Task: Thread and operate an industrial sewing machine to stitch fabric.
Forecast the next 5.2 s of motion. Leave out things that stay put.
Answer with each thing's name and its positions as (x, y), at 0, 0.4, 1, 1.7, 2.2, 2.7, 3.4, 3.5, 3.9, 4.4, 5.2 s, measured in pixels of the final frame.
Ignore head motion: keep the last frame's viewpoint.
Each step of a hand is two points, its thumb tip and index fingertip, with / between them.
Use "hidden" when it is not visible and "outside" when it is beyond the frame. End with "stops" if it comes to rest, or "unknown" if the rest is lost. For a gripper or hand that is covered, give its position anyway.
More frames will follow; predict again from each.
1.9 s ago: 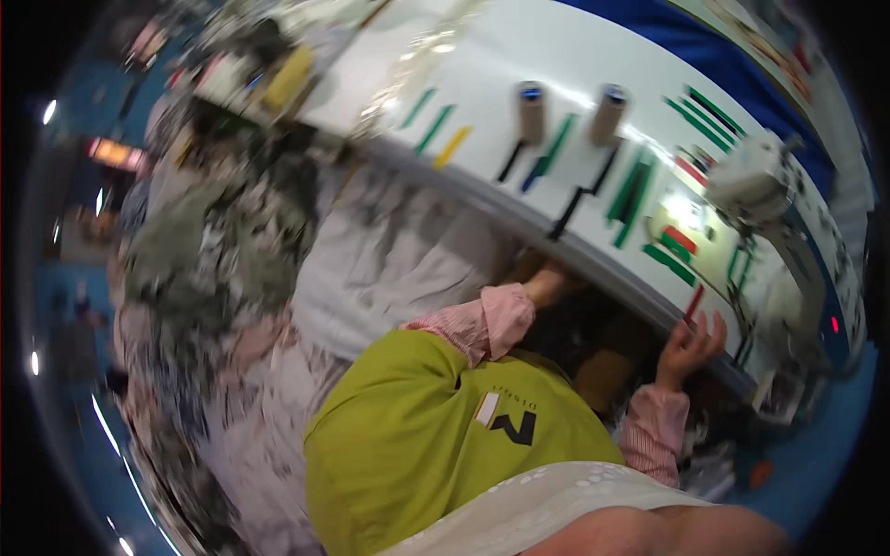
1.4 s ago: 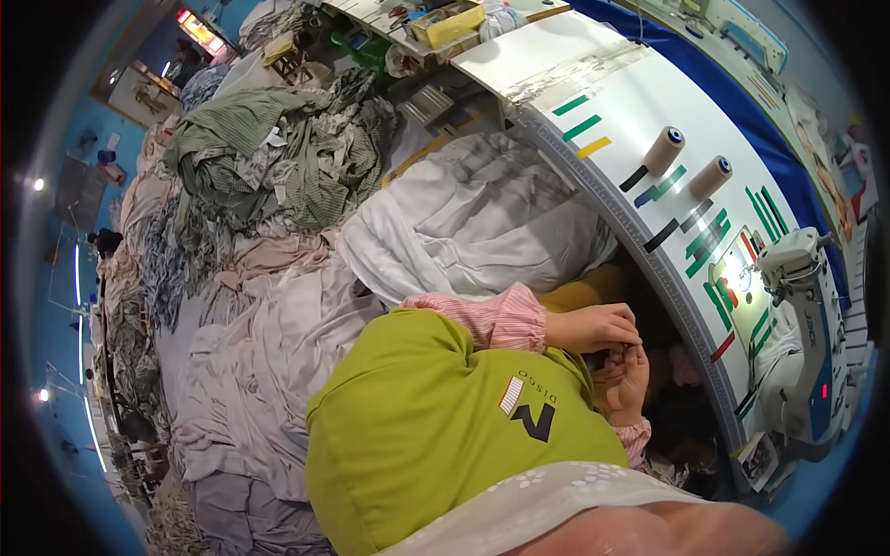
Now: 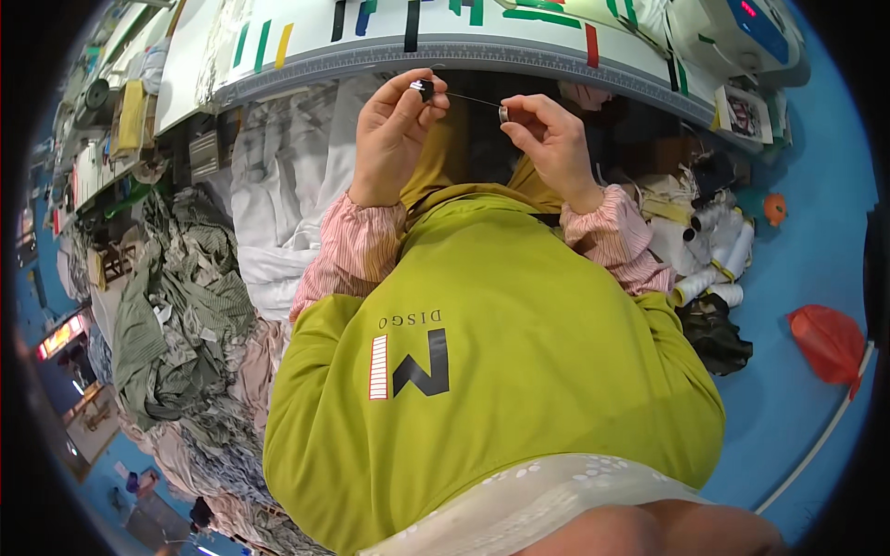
metal bobbin case: (421, 89) (508, 146) (489, 1) (495, 9) stops
small metal bobbin: (503, 114) (550, 93) (600, 108) (569, 143) (546, 169) hidden hidden hidden hidden hidden hidden
loose beige bobbin thread: (473, 100) hidden hidden hidden (563, 178) (597, 159) (589, 162) (587, 163) (603, 158) (629, 144) hidden
left hand: (411, 91)/(428, 70) (503, 153)/(519, 137) (482, 23)/(494, 5) (529, 153)/(533, 139) (540, 174)/(545, 162) (444, 80)/(456, 69) (341, 101)/(345, 90) (453, 105)/(465, 97) (494, 134)/(514, 129) (496, 125)/(512, 120) (507, 132)/(524, 125)
right hand: (507, 126)/(503, 105) (564, 98)/(541, 86) (604, 116)/(598, 97) (563, 164)/(557, 161) (603, 178)/(595, 179) (707, 226)/(710, 225) (744, 287)/(733, 293) (678, 178)/(668, 161) (675, 193)/(668, 195) (591, 156)/(580, 129) (555, 159)/(538, 131)

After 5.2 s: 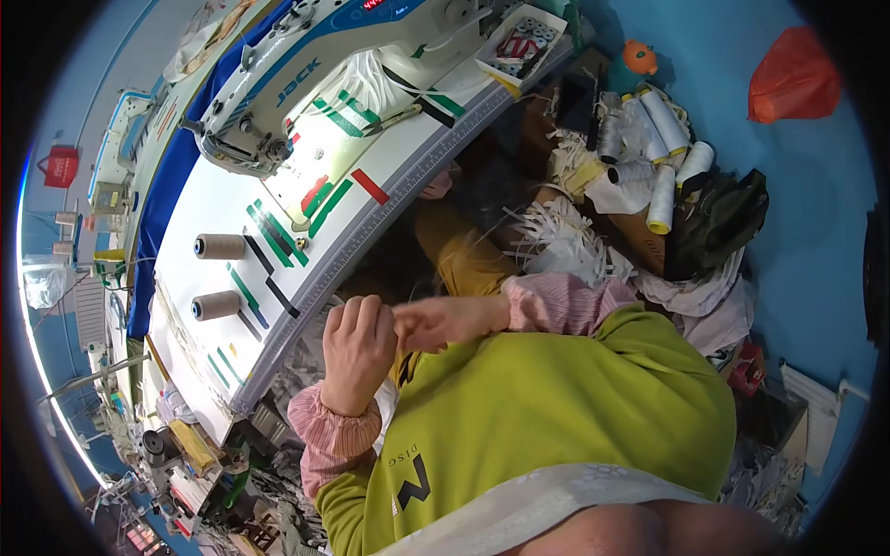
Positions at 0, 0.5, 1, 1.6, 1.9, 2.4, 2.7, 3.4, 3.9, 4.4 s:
loose beige bobbin thread: hidden hidden (457, 240) (395, 309) (432, 305) (419, 314) (438, 322) (474, 335) (482, 320) (500, 324)
left hand: (376, 330)/(378, 318) (297, 387)/(293, 381) (349, 350)/(349, 339) (375, 329)/(374, 317) (304, 383)/(302, 376) (391, 336)/(389, 331) (448, 303)/(462, 300) (468, 340)/(473, 331) (448, 322)/(448, 296) (475, 300)/(475, 293)
right hand: (417, 315)/(396, 301) (655, 141)/(646, 145) (567, 168)/(558, 178) (423, 315)/(417, 321) (665, 146)/(662, 152) (431, 305)/(434, 317) (451, 331)/(459, 340) (481, 337)/(491, 345) (500, 338)/(511, 344) (499, 339)/(511, 346)

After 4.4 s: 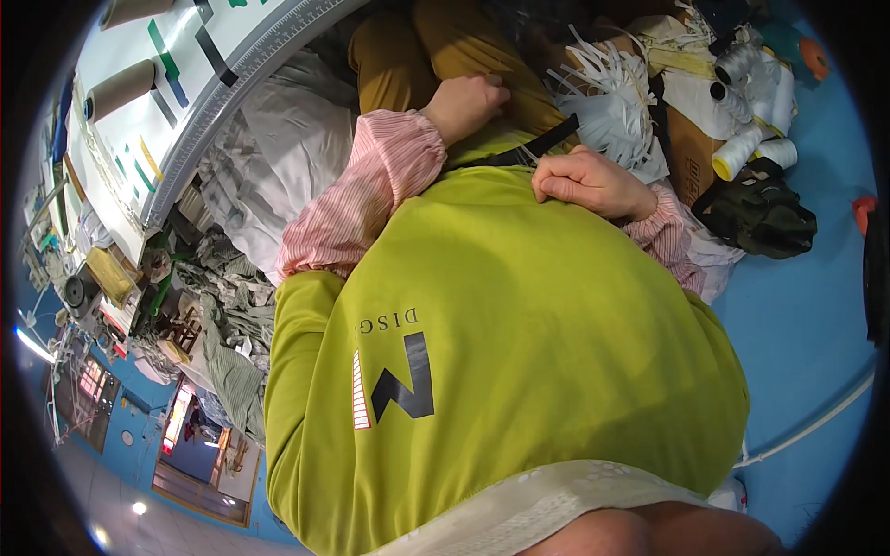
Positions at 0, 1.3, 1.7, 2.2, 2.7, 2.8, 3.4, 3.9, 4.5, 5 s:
small metal bobbin: hidden (392, 49) (360, 58) (375, 83) (401, 115) (397, 115) (412, 119) (384, 88) (437, 96) (310, 141)
loose beige bobbin thread: (528, 157) (507, 66) (497, 84) (435, 113) (421, 126) (426, 138) (441, 121) (483, 112) (515, 114) (417, 79)
left hand: (498, 109)/(499, 100) (400, 57)/(385, 44) (364, 67)/(339, 46) (379, 98)/(346, 73) (400, 129)/(361, 104) (397, 128)/(360, 104) (414, 130)/(426, 113) (387, 102)/(387, 83) (433, 106)/(427, 91) (167, 191)/(160, 171)
right hand: (540, 187)/(545, 199) (664, 135)/(651, 141) (702, 120)/(699, 122) (604, 85)/(604, 77) (415, 137)/(417, 110) (428, 127)/(430, 110) (456, 70)/(449, 73) (514, 124)/(494, 128) (589, 92)/(573, 99) (759, 94)/(761, 82)

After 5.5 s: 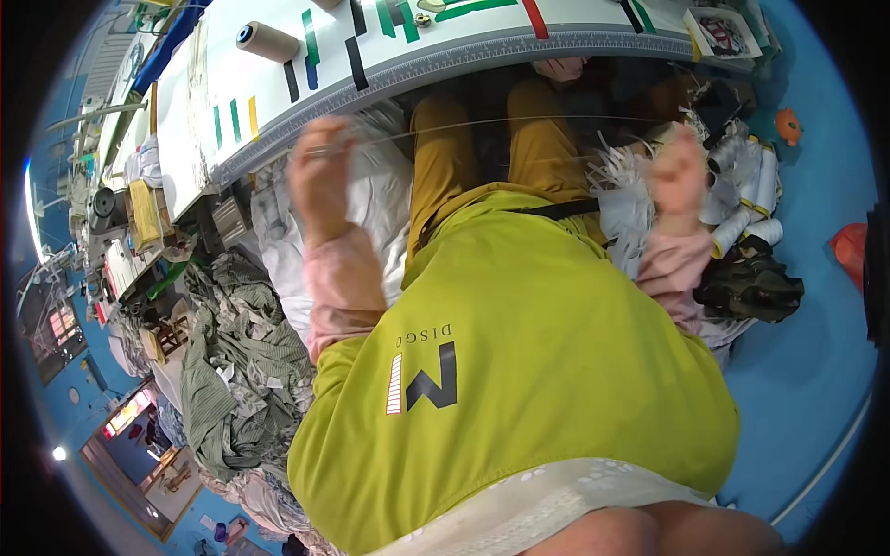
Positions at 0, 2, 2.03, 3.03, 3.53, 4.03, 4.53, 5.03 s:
small metal bobbin: (321, 149) (474, 147) (454, 142) (216, 165) (391, 37) (384, 32) (378, 26) (378, 26)
loose beige bobbin thread: (515, 120) (544, 195) (545, 194) (590, 123) (598, 145) (603, 154) (585, 119) (588, 122)
left hand: (319, 155)/(328, 137) (467, 154)/(467, 140) (441, 145)/(442, 134) (237, 150)/(235, 134) (391, 45)/(389, 42) (402, 31)/(388, 24) (555, 103)/(557, 115) (596, 100)/(595, 110)
right hand: (688, 140)/(681, 132) (572, 154)/(546, 164) (616, 139)/(595, 146) (767, 183)/(767, 181) (653, 118)/(636, 121) (620, 135)/(608, 145) (642, 133)/(628, 136) (592, 114)/(579, 102)

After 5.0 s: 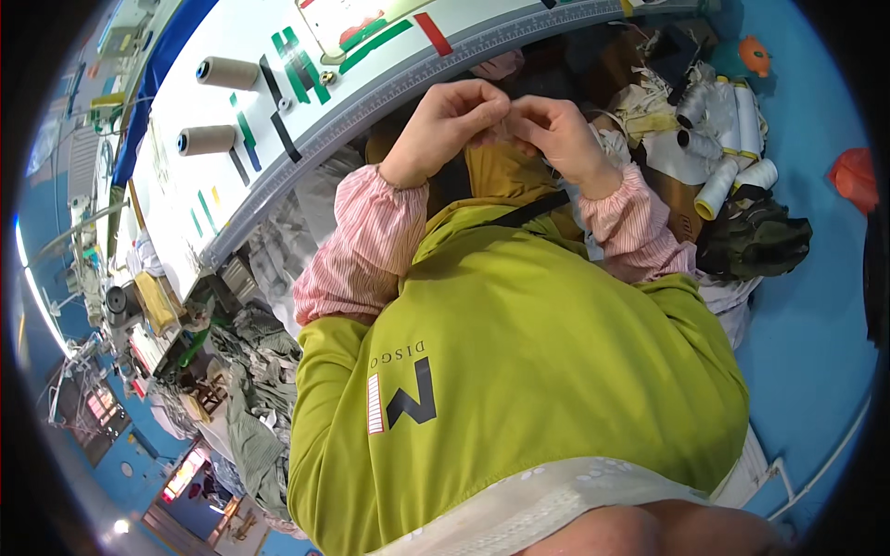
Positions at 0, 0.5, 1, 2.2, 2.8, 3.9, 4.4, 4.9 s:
pale sewing machine supply thread: hidden hidden hidden hidden hidden (538, 17) outside hidden
left hand: (503, 108)/(506, 118) (423, 155)/(431, 139) (437, 160)/(441, 143) (304, 106)/(301, 90) (362, 90)/(351, 54) (456, 141)/(464, 116) outside unknown
right hand: (508, 121)/(494, 111) (557, 45)/(560, 48) (596, 50)/(601, 34) outside unknown

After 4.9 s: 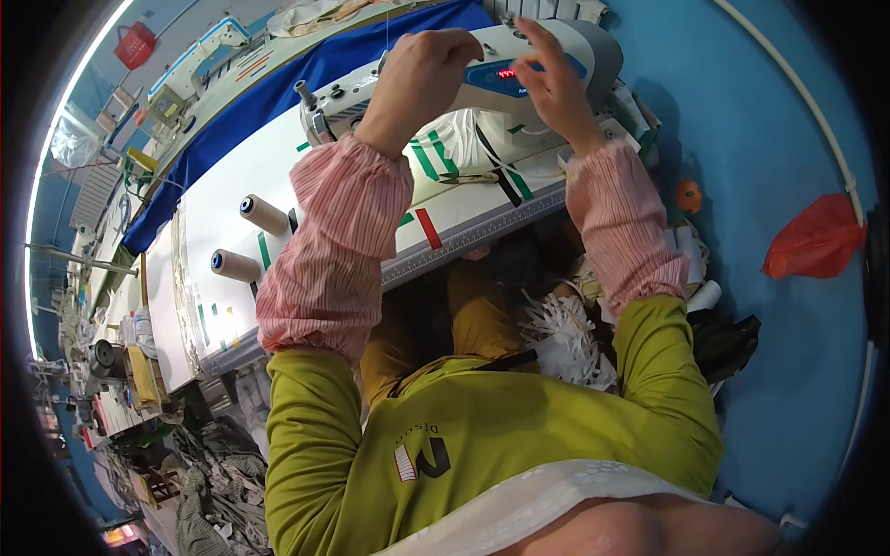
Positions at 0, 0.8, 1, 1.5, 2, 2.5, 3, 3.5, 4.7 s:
small metal bobbin: (310, 264) (310, 264) (310, 264) (310, 264) (333, 266) (370, 268) (379, 265) (373, 271) (423, 235)
pale sewing machine supply thread: (489, 49) (498, 45) (526, 49) (521, 101) (461, 178) (389, 254) (398, 251) (379, 255) (431, 212)
left hand: (460, 46)/(468, 47) (459, 7)/(457, 12) (506, 92)/(505, 89) (453, 374)/(459, 356) (317, 255)/(316, 249) (390, 270)/(379, 250) (394, 262)/(383, 249) (377, 260)/(377, 255) (421, 220)/(426, 224)
right hand: (508, 68)/(501, 43) (510, 58)/(509, 54) (526, 57)/(527, 53) (522, 125)/(521, 119) (451, 224)/(451, 222) (390, 262)/(390, 256) (398, 255)/(400, 250) (397, 255)/(402, 251) (441, 215)/(432, 210)

